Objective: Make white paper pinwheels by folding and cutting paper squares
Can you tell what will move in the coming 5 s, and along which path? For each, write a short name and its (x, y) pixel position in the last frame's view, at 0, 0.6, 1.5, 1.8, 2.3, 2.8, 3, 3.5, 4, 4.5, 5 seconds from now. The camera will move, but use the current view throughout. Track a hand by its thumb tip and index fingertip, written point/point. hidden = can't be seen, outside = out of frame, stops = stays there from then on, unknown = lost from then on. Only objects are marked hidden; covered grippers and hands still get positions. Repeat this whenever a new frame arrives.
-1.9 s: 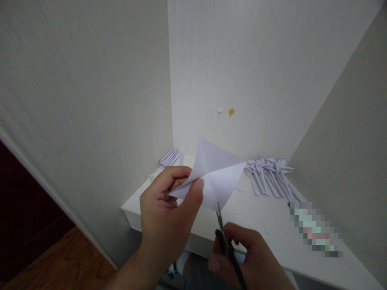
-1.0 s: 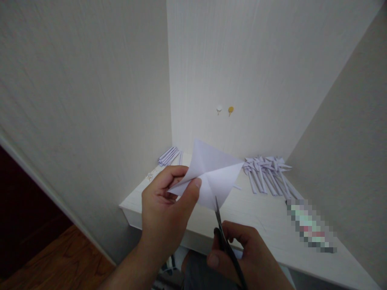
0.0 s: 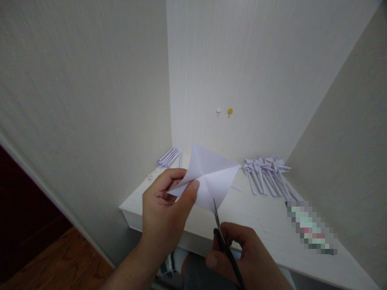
creased white paper square: (203, 175) (203, 175) (200, 176) (202, 178) (201, 180) (204, 182) stops
right hand: (209, 260)/(216, 257) (207, 256)/(220, 258) (207, 252)/(224, 259) (207, 250)/(221, 258) (208, 248)/(223, 256) stops

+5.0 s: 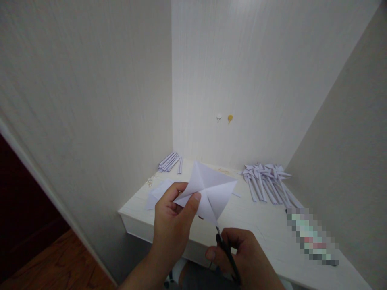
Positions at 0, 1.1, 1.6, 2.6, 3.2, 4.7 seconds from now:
creased white paper square: (206, 188) (205, 189) (205, 189) (205, 191) (205, 194) (201, 178)
black-handled scissors: (219, 235) (218, 235) (217, 233) (218, 236) (261, 209) (228, 225)
left hand: (201, 192)/(196, 190) (201, 192)/(196, 190) (201, 191)/(197, 190) (202, 192)/(197, 192) (201, 193)/(197, 191) (203, 191)/(200, 209)
right hand: (207, 253)/(222, 261) (207, 251)/(222, 259) (206, 250)/(219, 259) (205, 245)/(219, 256) (233, 218)/(235, 213) (217, 241)/(222, 245)

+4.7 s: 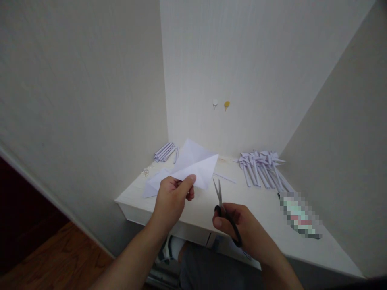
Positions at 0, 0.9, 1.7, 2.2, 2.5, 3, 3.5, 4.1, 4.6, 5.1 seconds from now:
creased white paper square: (195, 164) (198, 165) (198, 165) (201, 169) (202, 172) (203, 172) stops
left hand: (197, 175)/(194, 193) (199, 178)/(195, 197) (199, 177)/(195, 198) (201, 181)/(197, 202) (203, 185)/(199, 205) stops
right hand: (210, 222)/(215, 225) (202, 226)/(217, 233) (202, 222)/(218, 234) stops

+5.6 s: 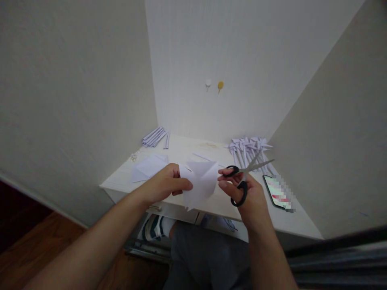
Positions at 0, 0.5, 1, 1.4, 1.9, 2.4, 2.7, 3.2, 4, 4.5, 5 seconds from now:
creased white paper square: (199, 179) (210, 171) (208, 170) (187, 147) (189, 148) (188, 148) (189, 149) (189, 149) (186, 150) (184, 154) (186, 150)
black-handled scissors: (244, 172) (238, 175) (233, 176) (209, 189) (201, 194) stops
left hand: (192, 188)/(186, 192) (206, 182)/(203, 186) (202, 177)/(200, 179) (183, 155)/(179, 156) (185, 156)/(180, 157) (184, 158)/(180, 157) (184, 157)/(180, 158) (185, 158)/(181, 157) (189, 164)/(186, 177) (188, 165)/(185, 184) (188, 165)/(186, 183)
right hand: (220, 182)/(224, 174) (218, 178)/(219, 178) (214, 178)/(215, 180) (197, 199)/(201, 205) (188, 207)/(199, 216) (188, 207)/(200, 215) (188, 204)/(196, 214) (188, 205)/(194, 212) (188, 206)/(200, 213) (188, 205)/(201, 213) (187, 211)/(201, 213)

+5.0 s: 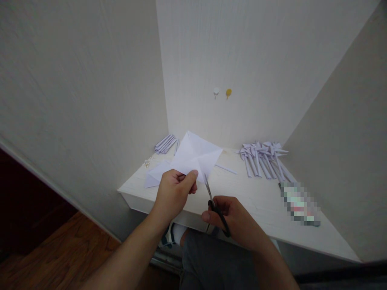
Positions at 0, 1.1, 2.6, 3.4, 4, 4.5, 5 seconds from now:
creased white paper square: (197, 156) (197, 156) (202, 162) (184, 161) (223, 171) (229, 157) (232, 155)
black-handled scissors: (212, 200) (211, 201) (213, 197) (237, 185) (250, 181) (246, 164) (250, 164)
left hand: (198, 171)/(197, 188) (200, 170)/(197, 191) (205, 177)/(201, 196) (179, 171)/(176, 179) (216, 178)/(214, 180) (226, 160)/(222, 163) (229, 163)/(226, 163)
right hand: (198, 217)/(212, 221) (199, 211)/(213, 222) (200, 207)/(214, 217) (219, 190)/(220, 194) (233, 179)/(235, 185) (235, 162)/(236, 168) (238, 163)/(239, 166)

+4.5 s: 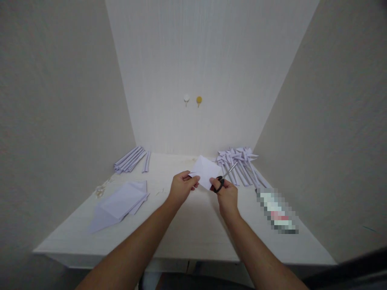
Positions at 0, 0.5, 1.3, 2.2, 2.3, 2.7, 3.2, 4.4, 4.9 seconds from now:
creased white paper square: (205, 172) (208, 169) (191, 161) (196, 163) (196, 163) (195, 164) (195, 164) (198, 167) (198, 167)
black-handled scissors: (223, 178) (228, 178) (206, 192) stops
left hand: (202, 177)/(198, 179) (205, 179)/(203, 179) (191, 168)/(188, 169) (196, 173)/(194, 175) (196, 174)/(194, 175) (196, 175)/(194, 182) (196, 174)/(194, 183) (199, 178)/(196, 185) (200, 180)/(194, 187)
right hand: (211, 177)/(213, 184) (215, 178)/(217, 181) (198, 197)/(204, 204) (196, 199)/(204, 207) stops

